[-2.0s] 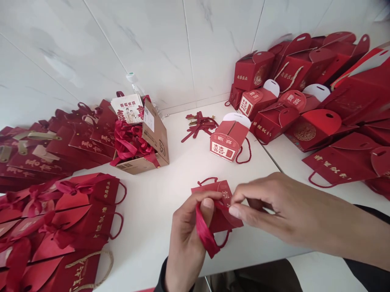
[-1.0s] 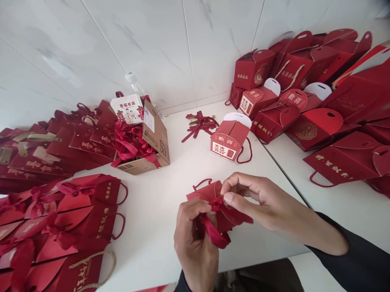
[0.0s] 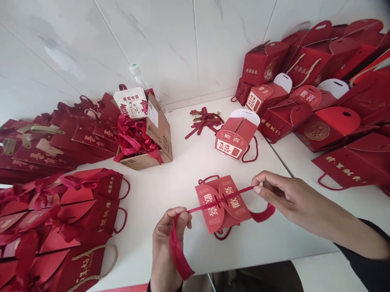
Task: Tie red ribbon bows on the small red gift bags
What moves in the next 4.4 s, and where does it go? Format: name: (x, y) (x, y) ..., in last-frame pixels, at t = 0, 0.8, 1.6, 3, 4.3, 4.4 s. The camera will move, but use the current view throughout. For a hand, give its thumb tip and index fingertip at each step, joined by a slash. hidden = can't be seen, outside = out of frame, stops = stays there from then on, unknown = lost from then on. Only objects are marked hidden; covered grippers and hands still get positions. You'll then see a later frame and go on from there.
small red gift box with gold characters: (222, 204) (227, 205) (227, 215) (227, 216) (226, 212) (227, 212)
red satin ribbon: (221, 202) (226, 200) (223, 205) (223, 207) (223, 219) (225, 219)
left hand: (185, 210)/(184, 212) (199, 208)/(211, 212) (220, 218)/(225, 210) (208, 200)/(214, 205) (224, 203)/(229, 209) (226, 207)/(228, 210)
right hand: (252, 186)/(258, 195) (251, 189)/(246, 190) (235, 213)/(228, 217) (237, 205)/(230, 206) (235, 212)/(228, 211) (236, 211)/(226, 202)

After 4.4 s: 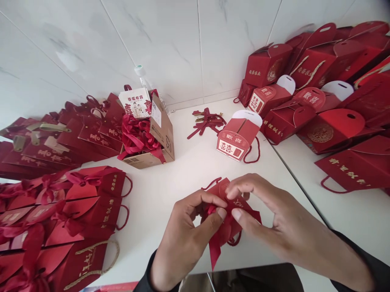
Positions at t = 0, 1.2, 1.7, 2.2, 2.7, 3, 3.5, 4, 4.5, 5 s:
red satin ribbon: (225, 217) (226, 209) (227, 209) (227, 209) (226, 206) (226, 204) (227, 210) stops
left hand: (226, 206)/(228, 209) (212, 211)/(219, 212) (204, 214)/(213, 214) (206, 216)/(215, 217) (209, 218)/(215, 212) (208, 213)/(217, 209) (197, 228)/(204, 233) (210, 232)/(210, 225) (206, 228)/(215, 230) (200, 227)/(208, 231)
right hand: (236, 210)/(227, 201) (230, 203)/(227, 209) (237, 197)/(235, 206) (239, 196)/(238, 205) (242, 196)/(240, 204) (240, 196)/(239, 204) (247, 189)/(249, 198) (242, 194)/(241, 193) (246, 192)/(246, 198) (248, 193)/(249, 199)

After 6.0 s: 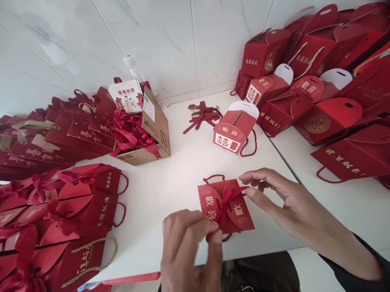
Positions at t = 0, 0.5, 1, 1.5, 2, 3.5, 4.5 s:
left hand: (208, 226)/(216, 229) (209, 225)/(215, 214) (200, 211)/(206, 208) (193, 206)/(193, 201) (197, 213)/(204, 199) (213, 212)/(221, 208) (197, 219)/(201, 211)
right hand: (248, 187)/(241, 182) (234, 190)/(228, 196) (236, 182)/(233, 189) (235, 190)/(231, 183) (240, 192)/(232, 190) (235, 187)/(236, 196) (241, 191)/(238, 192)

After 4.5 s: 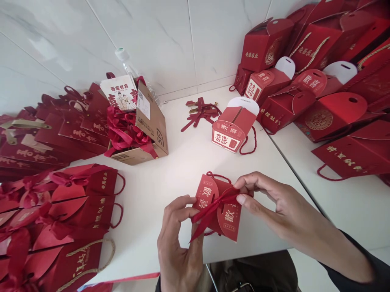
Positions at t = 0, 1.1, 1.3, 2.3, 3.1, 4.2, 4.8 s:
small red gift box with gold characters: (218, 208) (225, 213) (226, 214) (228, 214) (227, 214) (226, 218) (225, 218)
red satin ribbon: (217, 204) (221, 209) (221, 210) (223, 211) (223, 211) (222, 214) (222, 216)
left hand: (194, 221)/(199, 213) (199, 215)/(205, 214) (198, 218)/(205, 216) (195, 221)/(203, 220) (206, 216)/(212, 210) (204, 236)/(201, 226) (199, 223)/(203, 226)
right hand: (240, 192)/(237, 193) (240, 190)/(239, 197) (241, 191)/(242, 199) (246, 192)/(247, 202) (228, 189)/(228, 196) (236, 186)/(235, 187) (245, 201)/(248, 210)

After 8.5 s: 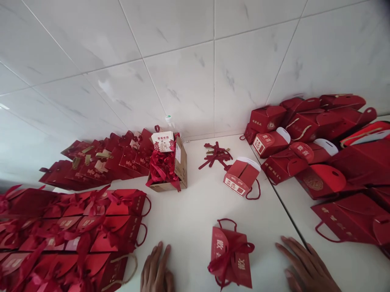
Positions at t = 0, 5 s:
left hand: (162, 268)/(167, 248) (177, 197)/(174, 216)
right hand: (286, 271)/(276, 246) (283, 260)/(275, 243)

